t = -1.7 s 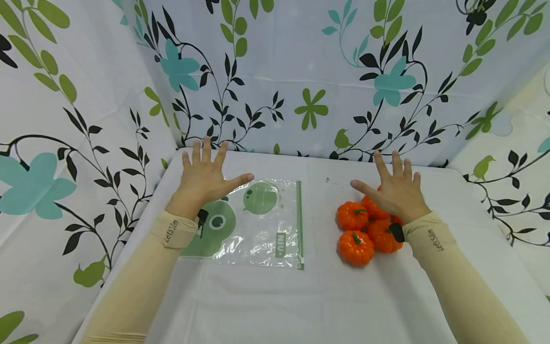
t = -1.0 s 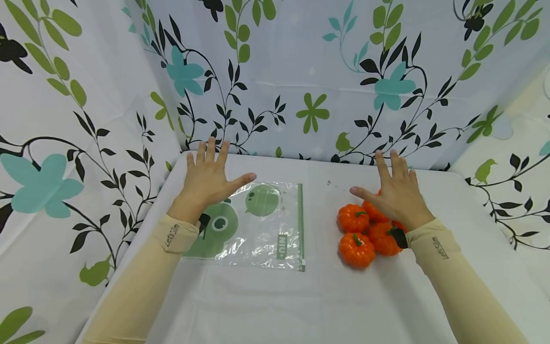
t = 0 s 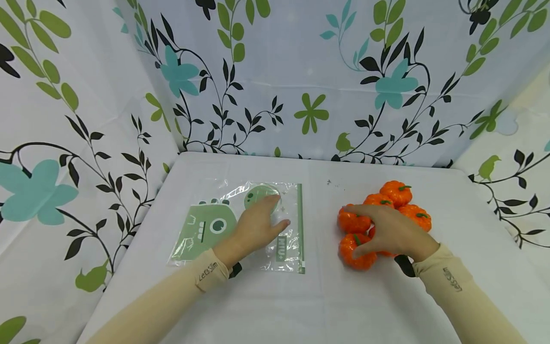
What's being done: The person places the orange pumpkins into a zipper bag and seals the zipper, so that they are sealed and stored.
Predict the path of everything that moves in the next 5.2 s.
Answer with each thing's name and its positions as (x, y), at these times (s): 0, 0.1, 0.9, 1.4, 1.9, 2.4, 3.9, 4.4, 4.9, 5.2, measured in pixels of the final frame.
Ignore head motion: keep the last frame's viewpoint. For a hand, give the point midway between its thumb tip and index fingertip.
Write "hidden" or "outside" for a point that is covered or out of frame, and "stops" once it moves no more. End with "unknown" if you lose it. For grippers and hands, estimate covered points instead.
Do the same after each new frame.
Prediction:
clear zipper bag with green dinosaur print: (239, 225) (239, 225) (239, 225) (242, 226) (239, 224) (239, 220) (244, 214) (241, 216) (237, 215) (235, 219)
small orange pumpkin: (357, 251) (357, 251) (355, 251) (354, 253) (354, 253) (343, 239) (302, 229) (294, 225) (291, 223) (285, 223)
left hand: (279, 208) (283, 214) (293, 237) (293, 239) (286, 243) (285, 238) (290, 221) (294, 227) (288, 227) (289, 231)
right hand: (342, 230) (343, 235) (345, 252) (345, 253) (346, 253) (334, 239) (291, 228) (288, 222) (294, 224) (293, 226)

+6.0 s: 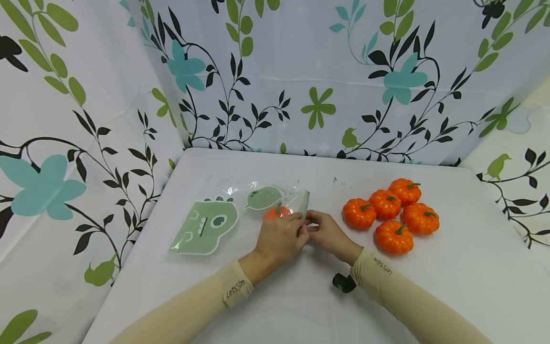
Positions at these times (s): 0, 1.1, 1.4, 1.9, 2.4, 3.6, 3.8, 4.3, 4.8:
clear zipper bag with green dinosaur print: (240, 221) (242, 216) (242, 217) (242, 215) (242, 216) (241, 214) (241, 215) (243, 214) (244, 209)
small orange pumpkin: (278, 218) (265, 212) stops
small orange pumpkin: (394, 237) (394, 237) (394, 237) (394, 237) (393, 237) (337, 233) (325, 226) (305, 221) (290, 217)
right hand: (294, 224) (319, 228) (353, 213) (386, 224) (389, 235) (335, 234) (323, 227) (300, 222) (287, 222)

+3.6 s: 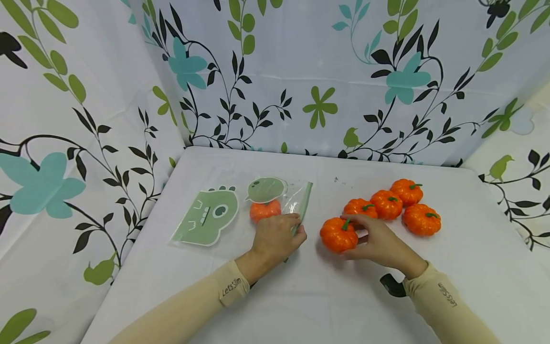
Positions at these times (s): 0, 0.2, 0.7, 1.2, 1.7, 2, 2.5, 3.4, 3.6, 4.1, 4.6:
small orange pumpkin: (339, 234) (327, 227) (306, 221) (290, 217) (272, 214) (270, 213) (271, 213) (249, 217) stops
right hand: (336, 234) (324, 227) (301, 222) (288, 222) (283, 217) (293, 219) (293, 224) (287, 225) (306, 222) (350, 206) (356, 215)

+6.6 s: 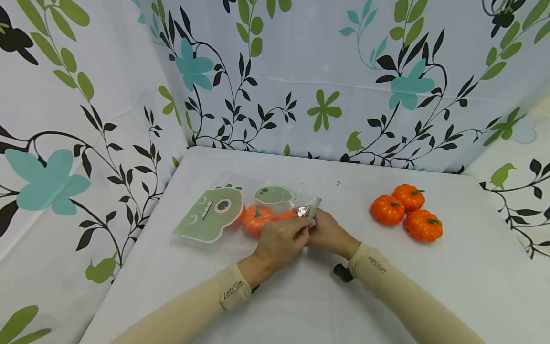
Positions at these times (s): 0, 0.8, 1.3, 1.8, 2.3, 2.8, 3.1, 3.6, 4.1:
small orange pumpkin: (288, 221) (283, 220) (281, 223) (266, 231) (260, 237) stops
right hand: (289, 225) (293, 224) (296, 228) (290, 236) (289, 242) (338, 216) (367, 202) (380, 207) (382, 210)

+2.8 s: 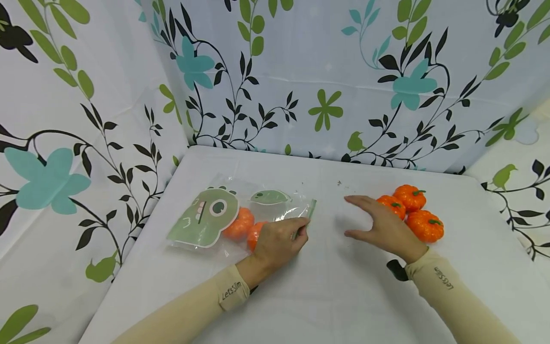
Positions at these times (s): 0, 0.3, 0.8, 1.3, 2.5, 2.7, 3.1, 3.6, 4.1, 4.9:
small orange pumpkin: (390, 207) (390, 207) (388, 210) (389, 211) (338, 222) (323, 226) (301, 223) (291, 215) (288, 216) (276, 212)
right hand: (339, 216) (368, 203) (382, 207) (383, 210) (335, 221) (320, 226) (298, 226) (293, 219) (301, 219) (294, 223)

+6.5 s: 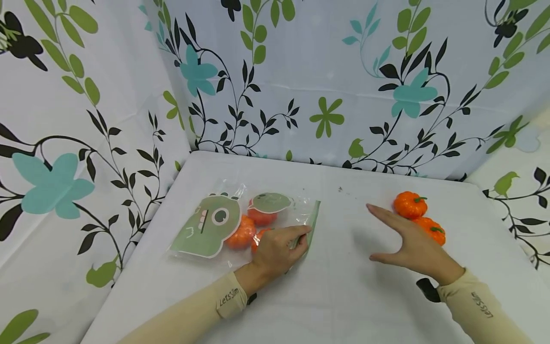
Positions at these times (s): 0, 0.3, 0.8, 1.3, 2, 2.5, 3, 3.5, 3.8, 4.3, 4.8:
small orange pumpkin: (430, 231) (430, 231) (430, 231) (430, 231) (427, 235) (413, 235) (373, 233) (331, 232) (315, 231) (299, 226) (291, 226)
right hand: (362, 231) (395, 221) (425, 220) (430, 230) (425, 234) (411, 234) (369, 231) (331, 230) (315, 229) (303, 230) (294, 225)

